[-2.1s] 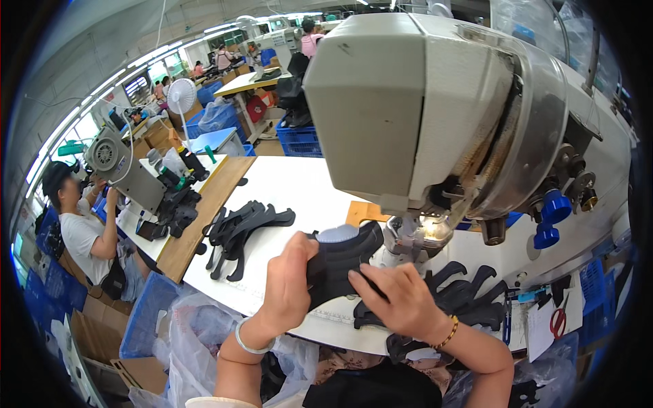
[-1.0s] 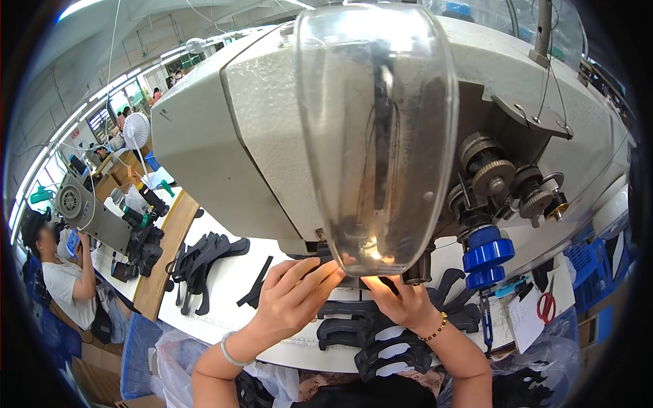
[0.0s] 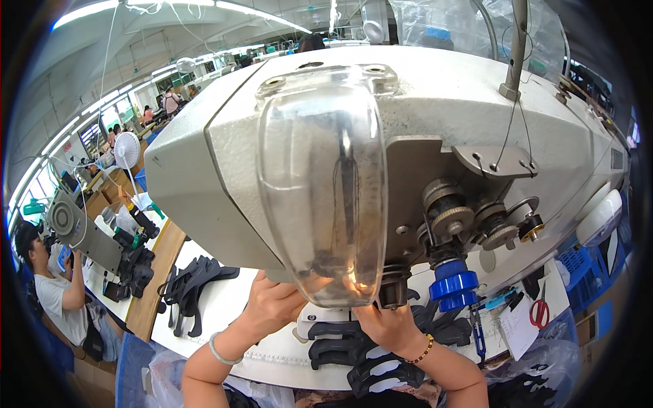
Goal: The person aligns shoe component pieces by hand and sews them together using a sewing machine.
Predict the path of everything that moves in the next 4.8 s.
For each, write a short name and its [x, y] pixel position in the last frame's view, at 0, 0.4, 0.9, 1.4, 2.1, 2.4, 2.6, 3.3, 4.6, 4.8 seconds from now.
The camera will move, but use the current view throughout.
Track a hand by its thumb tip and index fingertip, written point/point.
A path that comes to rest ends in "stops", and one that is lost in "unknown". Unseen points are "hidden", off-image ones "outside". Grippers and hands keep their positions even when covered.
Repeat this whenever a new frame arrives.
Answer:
black shoe panel with grey patch: hidden hidden hidden hidden [227, 271] [197, 276] stops
black shoe panel with grey patch: [362, 339] [362, 339] [362, 339] [362, 339] [362, 339] [362, 339] [346, 342] [324, 317] [306, 315] [301, 314]
black fabric strip: hidden hidden hidden hidden [251, 300] [251, 300] [251, 300] [231, 288] hidden hidden
left hand: [306, 294]/[324, 280] [307, 290]/[322, 281] [303, 287]/[320, 279] [299, 283]/[306, 276] [219, 252]/[228, 236] [186, 284]/[183, 271] [263, 312]/[258, 306] [240, 279]/[241, 278] [308, 307]/[326, 288] [307, 311]/[324, 287]
right hand: [357, 308]/[347, 290] [361, 306]/[358, 296] [362, 306]/[353, 295] [364, 308]/[347, 291] [400, 293]/[404, 271] [390, 357]/[378, 336] [388, 348]/[374, 330] [357, 318]/[338, 305] [343, 313]/[330, 301] [348, 314]/[332, 304]

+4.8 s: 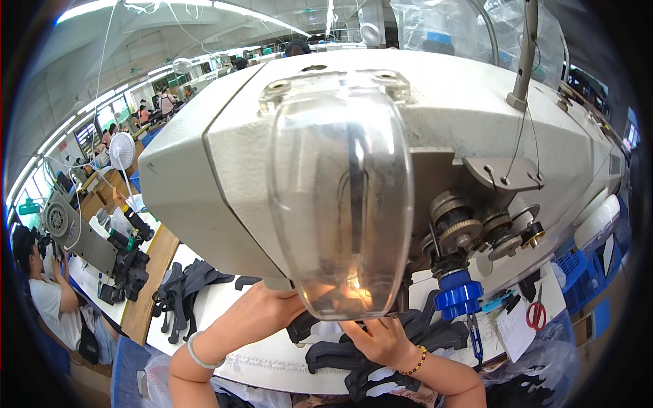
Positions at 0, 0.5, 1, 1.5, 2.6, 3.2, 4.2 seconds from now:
black shoe panel with grey patch: [304, 324] [318, 308] [305, 310] [313, 299] [276, 331] [308, 302] [317, 280]
black fabric strip: hidden hidden hidden hidden [299, 311] [312, 282] hidden
left hand: [306, 316]/[323, 292] [303, 309]/[327, 286] [298, 294]/[301, 282] [302, 286]/[315, 271] [281, 335]/[262, 332] [305, 300]/[298, 296] [306, 308]/[326, 292]
right hand: [347, 319]/[331, 309] [352, 320]/[333, 304] [351, 317]/[341, 300] [354, 310]/[336, 300] [349, 336]/[349, 320] [350, 304]/[336, 297] [358, 309]/[355, 304]

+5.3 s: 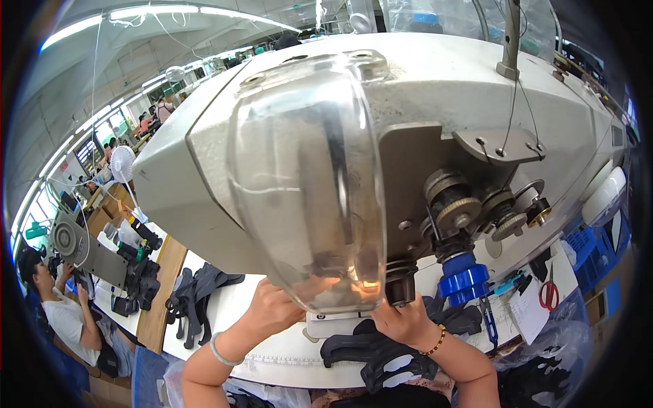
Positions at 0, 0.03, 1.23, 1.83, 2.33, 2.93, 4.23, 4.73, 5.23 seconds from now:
black shoe panel with grey patch: [384, 351] [384, 351] [384, 351] [390, 343] [378, 324] [340, 315] [326, 308] [323, 313] [319, 305]
black fabric strip: hidden hidden hidden [261, 301] [257, 282] [323, 289] hidden hidden hidden
left hand: [306, 295]/[331, 283] [307, 297]/[331, 282] [296, 279]/[309, 268] [214, 302]/[211, 287] [256, 288]/[252, 288] [329, 310]/[338, 291] [322, 298]/[336, 280] [322, 300]/[340, 281] [319, 297]/[332, 283]
right hand: [372, 303]/[371, 296] [373, 303]/[372, 296] [362, 298]/[365, 290] [404, 363]/[393, 342] [403, 325]/[383, 316] [358, 309]/[345, 306] [361, 307]/[336, 297] [362, 305]/[341, 296] [361, 312]/[349, 293]

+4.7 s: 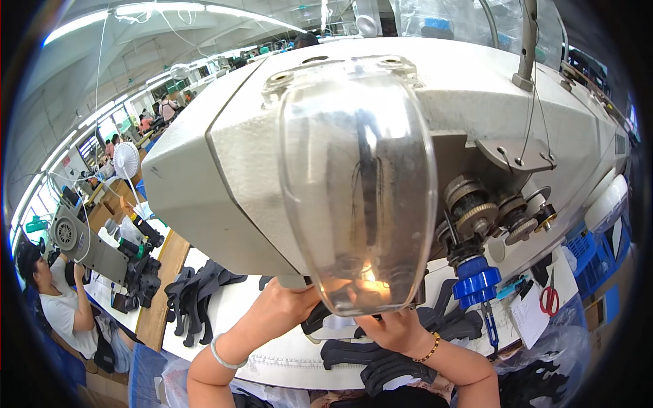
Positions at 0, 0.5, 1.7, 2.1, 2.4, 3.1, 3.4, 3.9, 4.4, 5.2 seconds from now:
black shoe panel with grey patch: [326, 314] [323, 306] [330, 300] [297, 301] [311, 302] [316, 324] [316, 293] [317, 279] hidden hidden
black fabric strip: hidden hidden hidden [329, 315] [349, 310] [330, 315] [311, 285] hidden hidden hidden
left hand: [326, 302]/[344, 283] [323, 298]/[336, 285] [306, 278]/[304, 264] [286, 323]/[287, 327] [301, 328]/[320, 345] [311, 330]/[316, 321] [282, 301]/[283, 307] [335, 315]/[339, 297] [321, 309]/[335, 295] [325, 294]/[325, 286]
right hand: [365, 307]/[344, 298] [364, 314]/[353, 295] [358, 315]/[348, 300] [332, 351]/[336, 332] [354, 341]/[342, 329] [346, 342]/[329, 342] [364, 302]/[347, 294] [370, 297]/[363, 292] [377, 302]/[366, 301] [375, 305]/[360, 293]

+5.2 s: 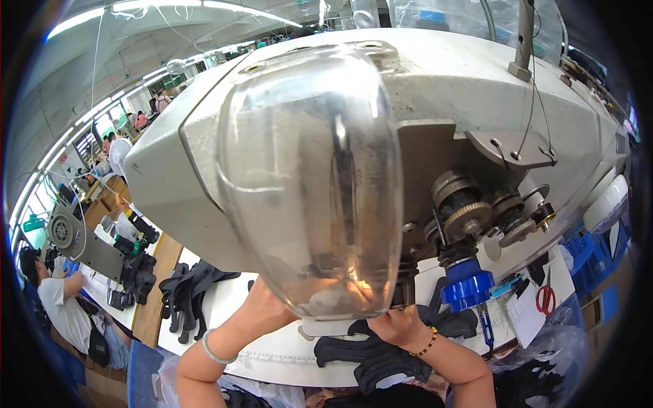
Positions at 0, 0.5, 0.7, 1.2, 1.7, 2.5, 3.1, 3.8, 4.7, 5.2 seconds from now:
black shoe panel with grey patch: [380, 355] [380, 355] [380, 355] [380, 355] [380, 355] [387, 352] [356, 326] [339, 315] [326, 317] [318, 315]
black fabric strip: hidden hidden hidden hidden hidden [268, 296] [240, 261] [311, 296] hidden hidden
left hand: [318, 291]/[318, 284] [315, 296]/[334, 277] [317, 290]/[328, 275] [307, 285]/[311, 271] [287, 274]/[294, 268] [273, 309]/[269, 302] [237, 279]/[237, 279] [321, 315]/[329, 297] [320, 307]/[334, 286] [314, 307]/[327, 287]
right hand: [369, 303]/[354, 291] [363, 304]/[360, 298] [365, 303]/[362, 296] [358, 312]/[354, 294] [358, 299]/[362, 295] [387, 386]/[377, 358] [391, 325]/[367, 313] [355, 314]/[343, 310] [352, 308]/[339, 302] [355, 308]/[336, 301]

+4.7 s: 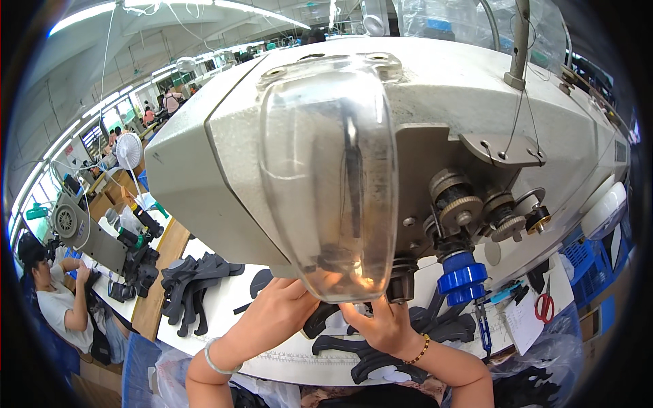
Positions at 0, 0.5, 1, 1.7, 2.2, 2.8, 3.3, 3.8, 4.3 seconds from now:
black shoe panel with grey patch: [326, 314] [318, 312] [325, 301] [311, 307] [327, 300] [325, 356] [277, 319] [308, 299] [314, 280]
black fabric strip: hidden hidden hidden hidden hidden hidden [272, 277] [305, 285] hidden
left hand: [321, 304]/[335, 284] [315, 304]/[328, 285] [311, 303]/[330, 277] [311, 284]/[317, 273] [306, 296]/[316, 283] [330, 378]/[312, 370] [249, 286]/[255, 304] [277, 292]/[275, 302] [339, 316]/[330, 293]
right hand: [352, 307]/[340, 300] [355, 307]/[336, 299] [356, 305]/[344, 297] [357, 305]/[339, 291] [358, 306]/[346, 298] [332, 342]/[313, 326] [299, 363]/[298, 336] [347, 313]/[334, 296] [365, 297]/[355, 290]

